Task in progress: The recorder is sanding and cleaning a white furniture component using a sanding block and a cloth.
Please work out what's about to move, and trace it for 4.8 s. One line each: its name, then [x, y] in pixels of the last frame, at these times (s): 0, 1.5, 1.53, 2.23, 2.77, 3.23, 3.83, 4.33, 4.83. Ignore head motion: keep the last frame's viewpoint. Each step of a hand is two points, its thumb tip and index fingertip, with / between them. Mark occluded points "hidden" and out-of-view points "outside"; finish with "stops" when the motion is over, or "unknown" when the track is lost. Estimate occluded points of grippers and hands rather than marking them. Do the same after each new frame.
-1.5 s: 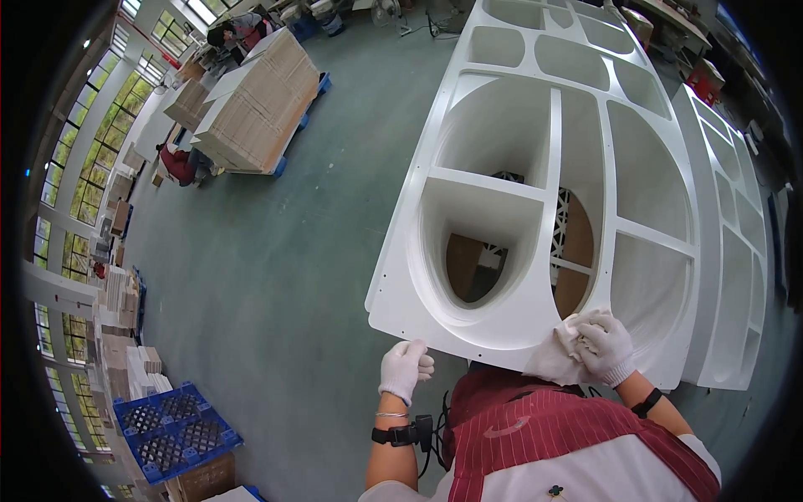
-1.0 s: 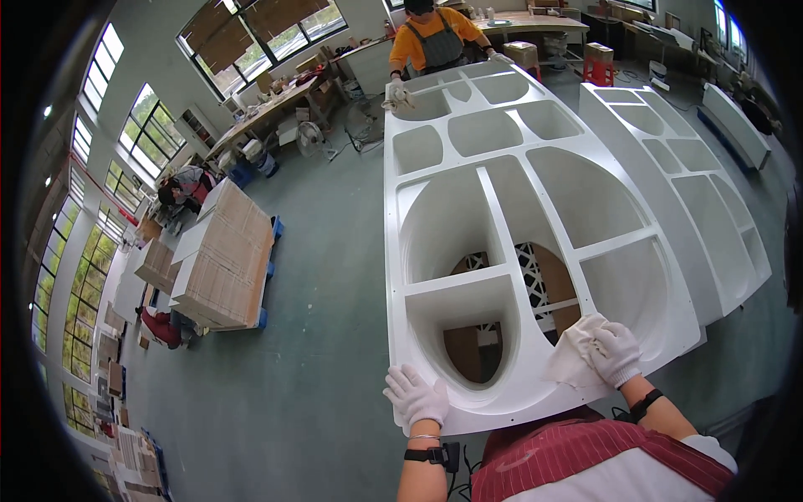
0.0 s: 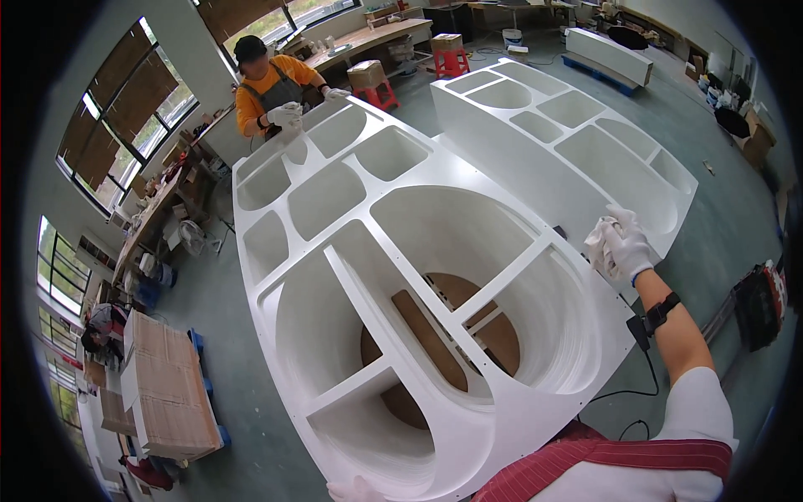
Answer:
white cleaning cloth: [601, 247] [468, 346] [465, 348] [517, 423] [577, 358] [572, 379] hidden hidden hidden
white furniture panel with cutouts: [389, 245] [361, 280] [360, 279] [375, 283] [402, 283] [406, 277] [390, 269] [376, 272] [368, 281]
left hand: [356, 476]/[332, 484] [360, 481]/[335, 489] [358, 480]/[335, 488] [335, 466]/[328, 476] [326, 462]/[311, 462] [453, 484]/[434, 475] [442, 475]/[433, 471] [453, 473]/[440, 466] [455, 466]/[446, 460]
right hand: [605, 230]/[607, 213] [444, 323]/[437, 309] [446, 328]/[439, 316] [439, 494]/[430, 485] [570, 384]/[577, 371] [557, 424]/[553, 414] [625, 462]/[626, 462] [621, 426]/[621, 425] [619, 402]/[619, 399]

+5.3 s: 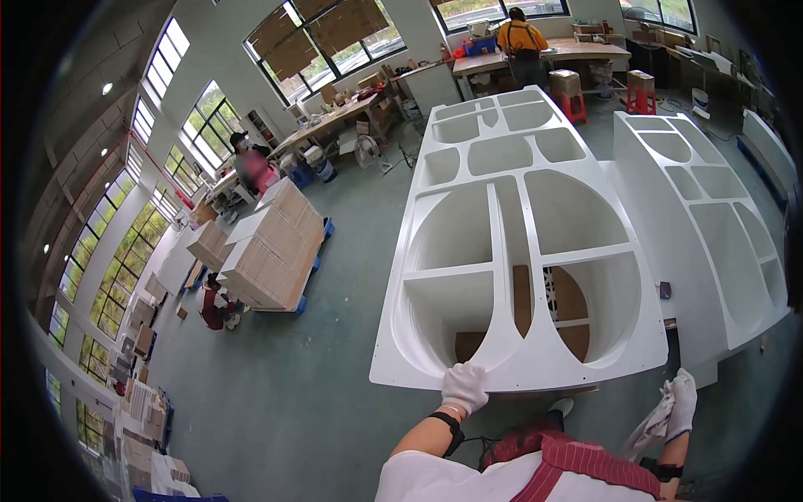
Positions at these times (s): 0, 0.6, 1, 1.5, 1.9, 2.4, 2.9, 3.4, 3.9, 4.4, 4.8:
white cleaning cloth: [651, 424] [629, 353] stops
right hand: [678, 382]/[680, 371] [624, 353]/[636, 335] stops

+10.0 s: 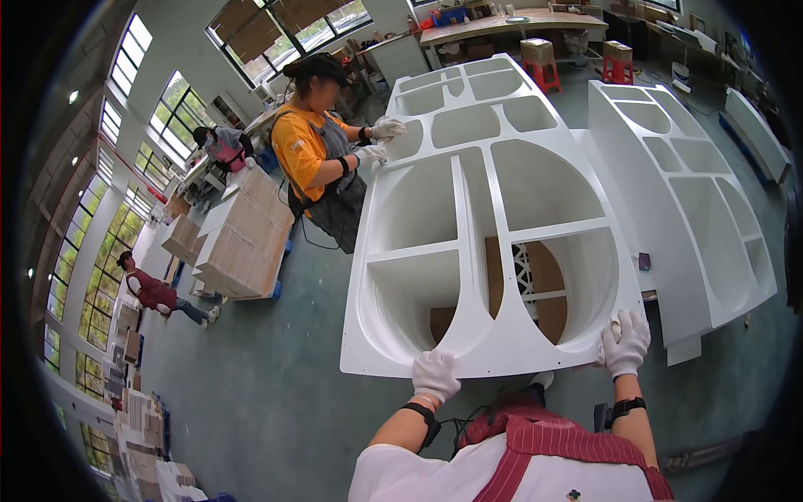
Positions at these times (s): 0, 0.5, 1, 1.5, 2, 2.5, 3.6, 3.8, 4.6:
white cleaning cloth: [612, 334] [614, 333] [612, 333] [614, 334] [613, 333] [609, 335] [645, 369] [675, 406] [732, 381]
left hand: [452, 371]/[448, 363] [453, 370]/[449, 363] [452, 372]/[449, 363] [452, 372]/[449, 363] [454, 368]/[454, 351] [447, 371]/[446, 357] [438, 371]/[431, 339] [434, 371]/[428, 337] [433, 361]/[430, 332]
right hand: [608, 332]/[622, 315] [608, 332]/[623, 315] [610, 331]/[623, 313] [609, 331]/[623, 315] [609, 332]/[623, 314] [600, 335]/[616, 319] [664, 360]/[677, 352] [687, 405]/[702, 397] [740, 374]/[763, 352]

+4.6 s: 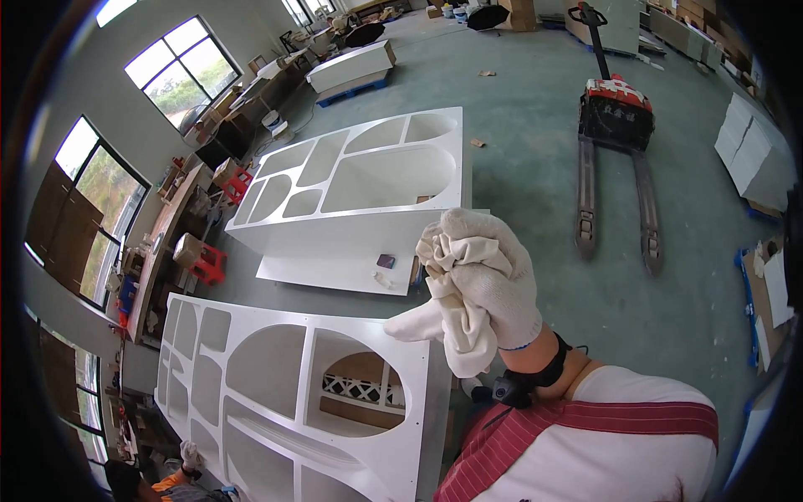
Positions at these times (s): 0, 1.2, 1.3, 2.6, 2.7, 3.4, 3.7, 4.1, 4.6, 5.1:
white cleaning cloth: [454, 295] [301, 313] [301, 310] [411, 381] [410, 381] [412, 378] [415, 372] [417, 370] stops
white furniture panel with cutouts: [257, 408] [243, 407] [241, 405] [240, 409] [239, 411] [239, 417] stops
left hand: [417, 496]/[386, 495] [417, 501]/[400, 501] [417, 501]/[400, 501] [416, 500]/[398, 498] [416, 500]/[398, 498] [424, 493]/[398, 494] outside outside outside outside
right hand: [452, 280]/[442, 232] [300, 302]/[285, 273] [301, 298]/[285, 270] [402, 372]/[389, 354] [402, 372]/[389, 354] [403, 366]/[390, 346] [404, 351]/[395, 331] [410, 352]/[402, 330] stops

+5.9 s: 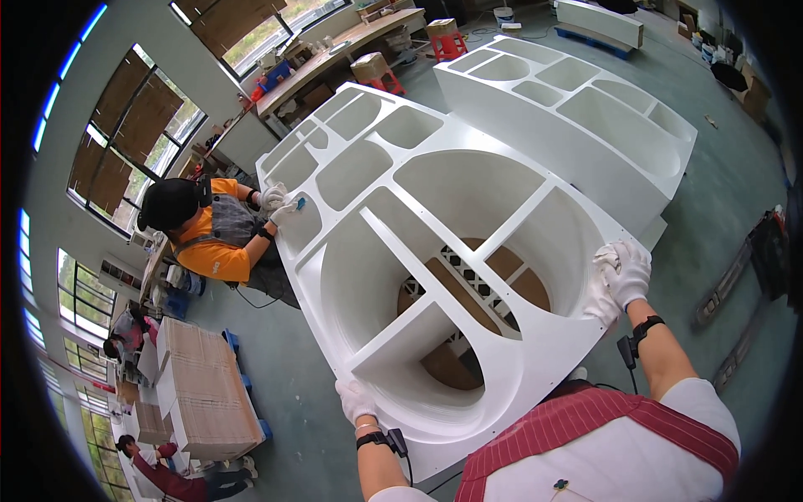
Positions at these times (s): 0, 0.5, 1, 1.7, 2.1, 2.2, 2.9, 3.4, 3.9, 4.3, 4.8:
white cleaning cloth: [602, 289] [603, 288] [603, 287] [603, 287] [594, 298] [589, 310] [555, 351] [562, 354] [644, 272] [668, 189] [593, 184]
white furniture panel with cutouts: [395, 211] [392, 215] [393, 214] [392, 214] [394, 214] [394, 216] [406, 219] [409, 216] [411, 204] [427, 186] [426, 177]
left hand: [350, 382]/[337, 382] [379, 419]/[360, 419] [356, 389]/[342, 391] [353, 385]/[340, 388] [356, 387]/[343, 390] [361, 395]/[348, 397] [436, 430]/[412, 436] [500, 403]/[473, 402] [572, 347]/[545, 344] [598, 302]/[571, 311] [610, 239]/[579, 248]
right hand: [609, 269]/[616, 246] [609, 267]/[616, 246] [609, 267]/[616, 246] [610, 267]/[617, 245] [599, 279]/[605, 258] [589, 297]/[594, 275] [562, 364]/[553, 341] [565, 349]/[553, 332] [655, 238]/[644, 220] [666, 185]/[654, 181] [597, 178]/[583, 187]

